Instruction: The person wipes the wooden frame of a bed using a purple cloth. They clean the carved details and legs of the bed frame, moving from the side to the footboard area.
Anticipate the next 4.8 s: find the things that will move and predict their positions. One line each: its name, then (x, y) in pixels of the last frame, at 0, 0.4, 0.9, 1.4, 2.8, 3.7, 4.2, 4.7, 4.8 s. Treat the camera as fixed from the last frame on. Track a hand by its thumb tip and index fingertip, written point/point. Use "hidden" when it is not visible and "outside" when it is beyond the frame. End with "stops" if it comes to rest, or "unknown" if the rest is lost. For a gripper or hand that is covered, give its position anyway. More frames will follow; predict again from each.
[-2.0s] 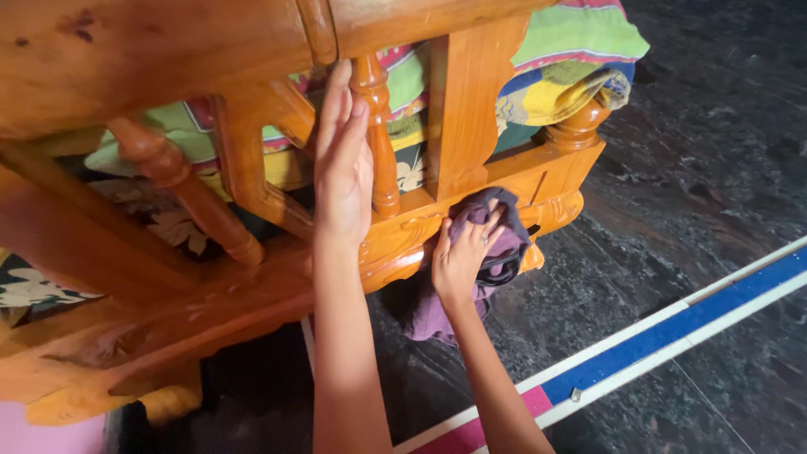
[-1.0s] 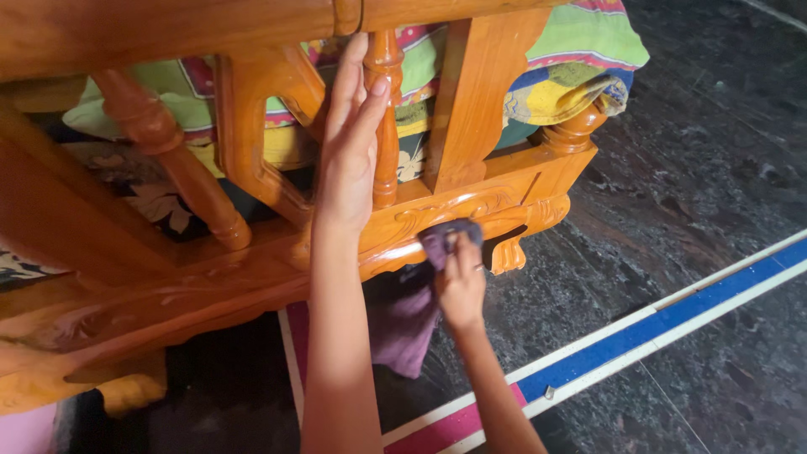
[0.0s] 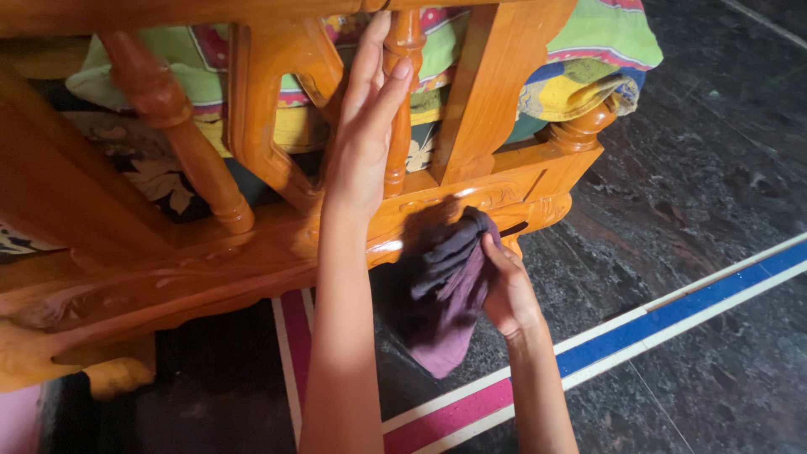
purple cloth: (449, 290) (444, 299) (432, 302) (436, 299) (433, 338) (450, 310) (439, 323) (413, 314) (405, 321)
left hand: (401, 71)/(387, 13) (408, 72)/(393, 17) (401, 74)/(389, 21) (406, 77)/(389, 19) (401, 74)/(380, 11) (424, 83)/(372, 16) (421, 190)/(418, 141) (397, 213)/(391, 179) (396, 220)/(393, 182)
right hand: (489, 234)/(470, 226) (480, 236)/(470, 220) (471, 212)/(492, 212) (475, 216)/(494, 224) (392, 272)/(384, 241) (497, 240)/(505, 212) (458, 254)/(461, 225) (437, 258)/(437, 229) (429, 246)/(427, 217)

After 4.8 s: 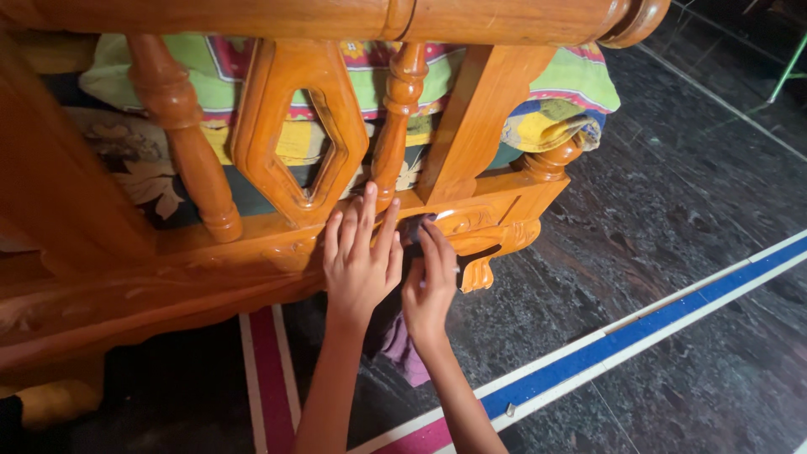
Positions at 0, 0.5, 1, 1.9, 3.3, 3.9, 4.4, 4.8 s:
purple cloth: (396, 330) (382, 340) (372, 350) (387, 335) (398, 336) (423, 347) (417, 327) (417, 325)
left hand: (393, 234)/(392, 199) (371, 232)/(389, 198) (372, 228)/(361, 188) (362, 228)/(359, 192) (365, 227)/(362, 195) stops
right hand: (419, 261)/(420, 232) (405, 256)/(416, 223) (378, 274)/(385, 231) (421, 265)/(434, 223) (430, 279)/(449, 239) (357, 316)/(361, 305) (471, 271)/(489, 236) (464, 267)/(490, 231)

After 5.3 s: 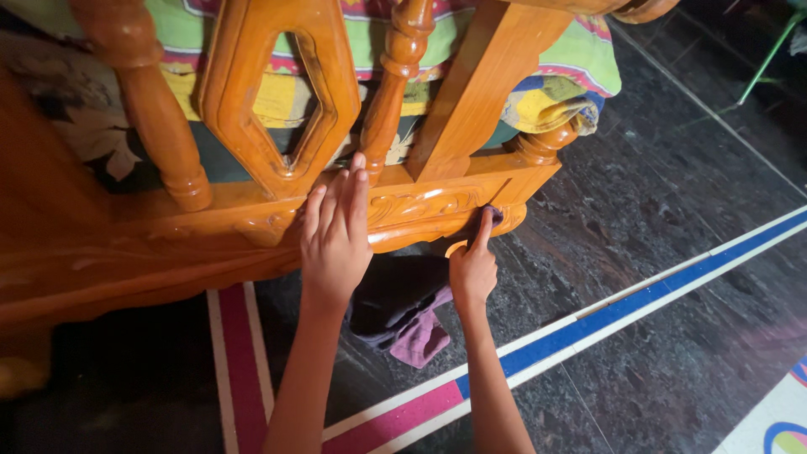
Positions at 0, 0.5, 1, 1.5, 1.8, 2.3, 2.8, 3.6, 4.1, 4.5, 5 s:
purple cloth: (403, 305) (416, 303) (394, 318) (418, 330) (399, 333) (359, 329) (368, 342) (359, 327) (364, 323) stops
left hand: (351, 205)/(358, 169) (350, 204)/(357, 169) (351, 216)/(356, 179) (310, 280)/(296, 254) (290, 274)/(287, 246) (284, 284)/(283, 262) (337, 277)/(334, 256) (347, 202)/(347, 177) stops
right hand: (465, 250)/(492, 211) (471, 249)/(502, 223) (410, 264)/(457, 226) (355, 301)/(366, 243) (324, 303)/(312, 248) (397, 274)/(425, 224) (371, 272)/(384, 222) (376, 242)/(378, 201) (385, 246)/(411, 200) (390, 259)/(415, 208) (380, 250)/(418, 202)

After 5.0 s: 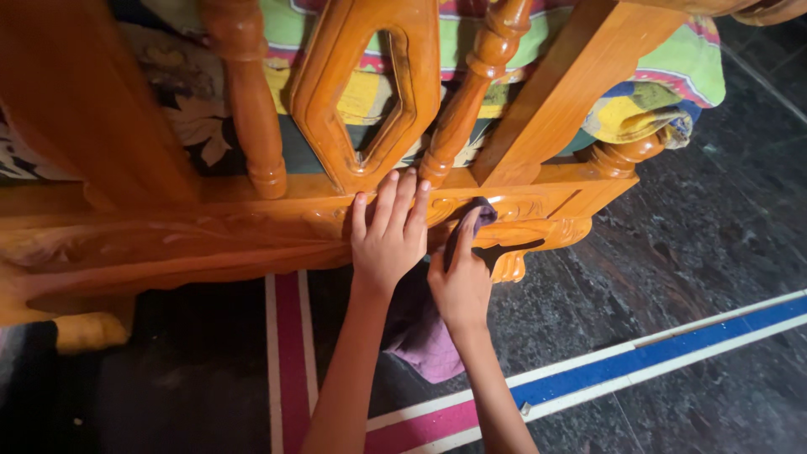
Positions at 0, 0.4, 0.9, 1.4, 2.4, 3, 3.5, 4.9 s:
right hand: (442, 253)/(485, 209) (469, 265)/(518, 226) (456, 253)/(503, 215) (456, 254)/(502, 221) (442, 251)/(492, 216) (448, 246)/(493, 211) (447, 254)/(488, 213) (456, 273)/(487, 227)

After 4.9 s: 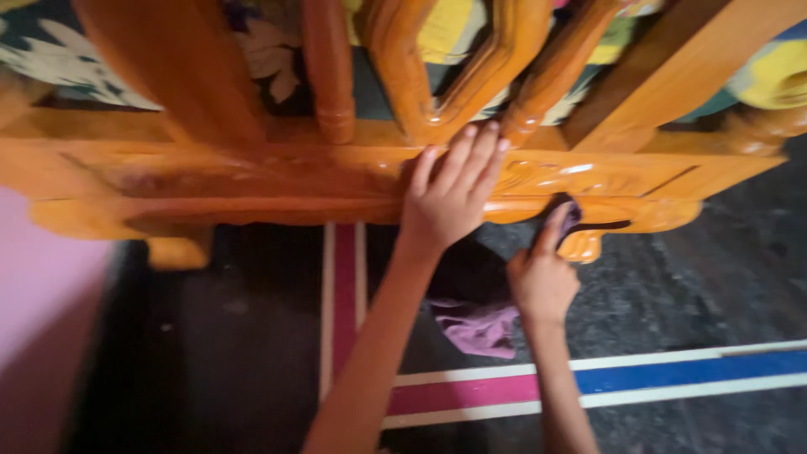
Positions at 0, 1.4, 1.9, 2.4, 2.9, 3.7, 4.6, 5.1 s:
purple cloth: (477, 300) (485, 304) (478, 300) (501, 300) (506, 301) (500, 298) (531, 307) (593, 303)
left hand: (491, 172)/(499, 137) (484, 173)/(499, 140) (486, 167)/(495, 137) (494, 169)/(504, 141) (488, 180)/(501, 149) (487, 178)/(497, 145) (495, 175)/(507, 148) (500, 172)/(497, 157)
right hand: (527, 250)/(574, 201) (539, 254)/(582, 203) (513, 243)/(554, 194) (541, 222)/(588, 177) (563, 229)/(602, 185) (527, 235)/(567, 182) (613, 255)/(666, 209) (643, 237)/(680, 183)

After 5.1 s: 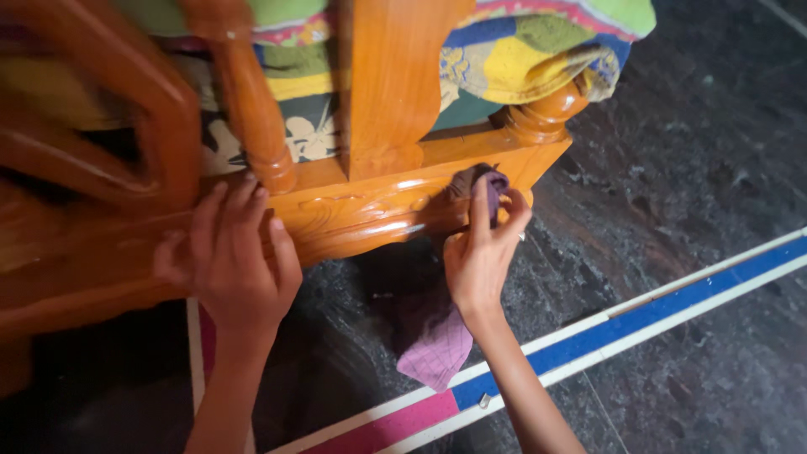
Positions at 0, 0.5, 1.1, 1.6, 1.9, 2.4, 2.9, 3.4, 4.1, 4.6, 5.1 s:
purple cloth: (432, 318) (415, 317) (367, 336) (243, 321) (266, 349) (283, 340) (296, 328) (283, 325) (247, 342) (256, 347) (242, 344)
left hand: (268, 215)/(260, 198) (266, 216)/(244, 195) (266, 237)/(245, 189) (93, 244)/(78, 216) outside (209, 220)/(189, 180) (238, 224)/(219, 178) (234, 221)/(211, 173) (237, 218)/(215, 176) (241, 226)/(221, 176) (244, 231)/(232, 199)
right hand: (471, 236)/(482, 177) (448, 237)/(463, 190) (376, 261)/(363, 207) (276, 223)/(300, 159) (286, 236)/(263, 195) (303, 216)/(312, 172) (292, 204)/(303, 159) (291, 205)/(288, 138) (254, 218)/(285, 153) (256, 183)/(271, 149) (257, 221)/(224, 175)

